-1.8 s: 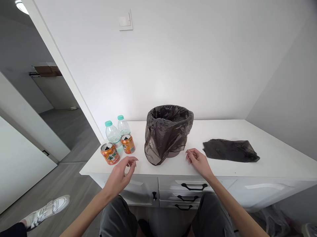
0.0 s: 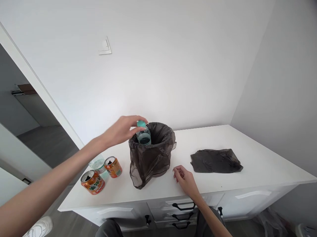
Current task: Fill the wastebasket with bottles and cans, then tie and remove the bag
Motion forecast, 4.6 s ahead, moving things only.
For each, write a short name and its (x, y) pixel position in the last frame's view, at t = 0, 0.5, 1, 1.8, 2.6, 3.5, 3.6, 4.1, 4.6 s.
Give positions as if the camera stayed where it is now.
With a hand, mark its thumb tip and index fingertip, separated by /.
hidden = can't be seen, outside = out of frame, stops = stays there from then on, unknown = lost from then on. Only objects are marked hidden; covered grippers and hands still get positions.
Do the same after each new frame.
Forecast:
clear plastic bottle with teal cap: (144, 134) (145, 142) hidden hidden hidden hidden hidden hidden hidden
clear plastic bottle with teal cap: (98, 165) (98, 165) (98, 165) (88, 129) hidden hidden hidden hidden hidden
orange soda can: (93, 182) (93, 182) (93, 182) (93, 182) (93, 182) (93, 182) (93, 182) (98, 148) (150, 142)
left hand: (148, 128)/(148, 125) (150, 137)/(152, 136) (127, 144)/(137, 141) (76, 129)/(70, 117) (117, 155)/(116, 149) (116, 149)/(113, 138) (105, 162)/(103, 154) (90, 147)/(84, 138) (120, 134)/(127, 126)

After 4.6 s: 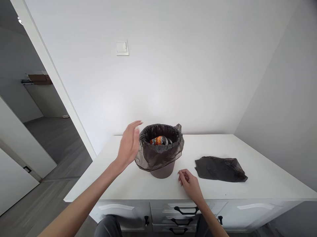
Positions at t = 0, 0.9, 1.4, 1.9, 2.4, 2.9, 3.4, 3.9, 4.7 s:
left hand: (139, 130)/(144, 123) (119, 174)/(118, 166) stops

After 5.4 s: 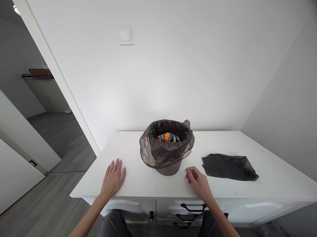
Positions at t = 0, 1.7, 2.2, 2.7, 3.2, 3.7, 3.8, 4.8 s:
translucent black trash bag: (167, 145) (167, 129) (168, 123) (168, 117) (163, 110) (156, 116) (159, 110) (141, 66)
mauve plastic wastebasket: (168, 151) (168, 151) (168, 151) (168, 151) (168, 151) (161, 173) (165, 167) (165, 143)
left hand: (125, 170)/(121, 161) (150, 104)/(141, 99) (153, 99)/(145, 101) (151, 83)/(144, 82) (116, 45)/(104, 41) (107, 58)/(93, 53) (108, 55)/(95, 51) unknown
right hand: (187, 170)/(186, 173) (189, 105)/(198, 106) (190, 104)/(196, 104) (193, 91)/(199, 91) (202, 53)/(211, 56) (195, 69)/(200, 72) (199, 66)/(204, 68) outside

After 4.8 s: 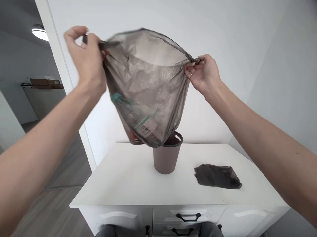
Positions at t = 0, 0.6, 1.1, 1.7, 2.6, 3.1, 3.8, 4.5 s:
translucent black trash bag: (147, 92) (129, 170) (124, 189) (125, 187) (129, 195) (132, 199) (143, 191) (148, 191)
right hand: (196, 51)/(202, 62) (176, 138)/(184, 147) (181, 164)/(182, 159) (181, 157)/(181, 161) (168, 158)/(166, 164) (135, 174)/(132, 177) (177, 160)/(181, 163) (172, 168)/(166, 166)

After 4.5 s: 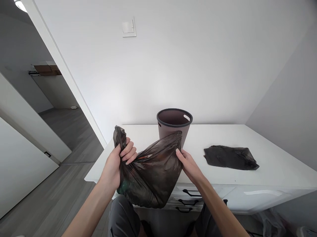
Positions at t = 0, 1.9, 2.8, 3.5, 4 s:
translucent black trash bag: (150, 173) (146, 184) (146, 189) (148, 189) (151, 186)
left hand: (130, 142)/(126, 147) (143, 162)/(144, 165) (141, 165)/(136, 160) (148, 155)/(154, 166) (136, 150)/(141, 154)
right hand: (177, 150)/(171, 148) (139, 167)/(140, 161) (145, 169)/(146, 179) (153, 157)/(148, 162) (162, 174)/(159, 167)

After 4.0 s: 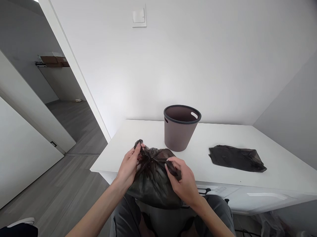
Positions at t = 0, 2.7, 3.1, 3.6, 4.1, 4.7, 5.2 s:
translucent black trash bag: (157, 179) hidden (218, 132) stops
left hand: (143, 143)/(147, 147) (143, 154)/(143, 159) stops

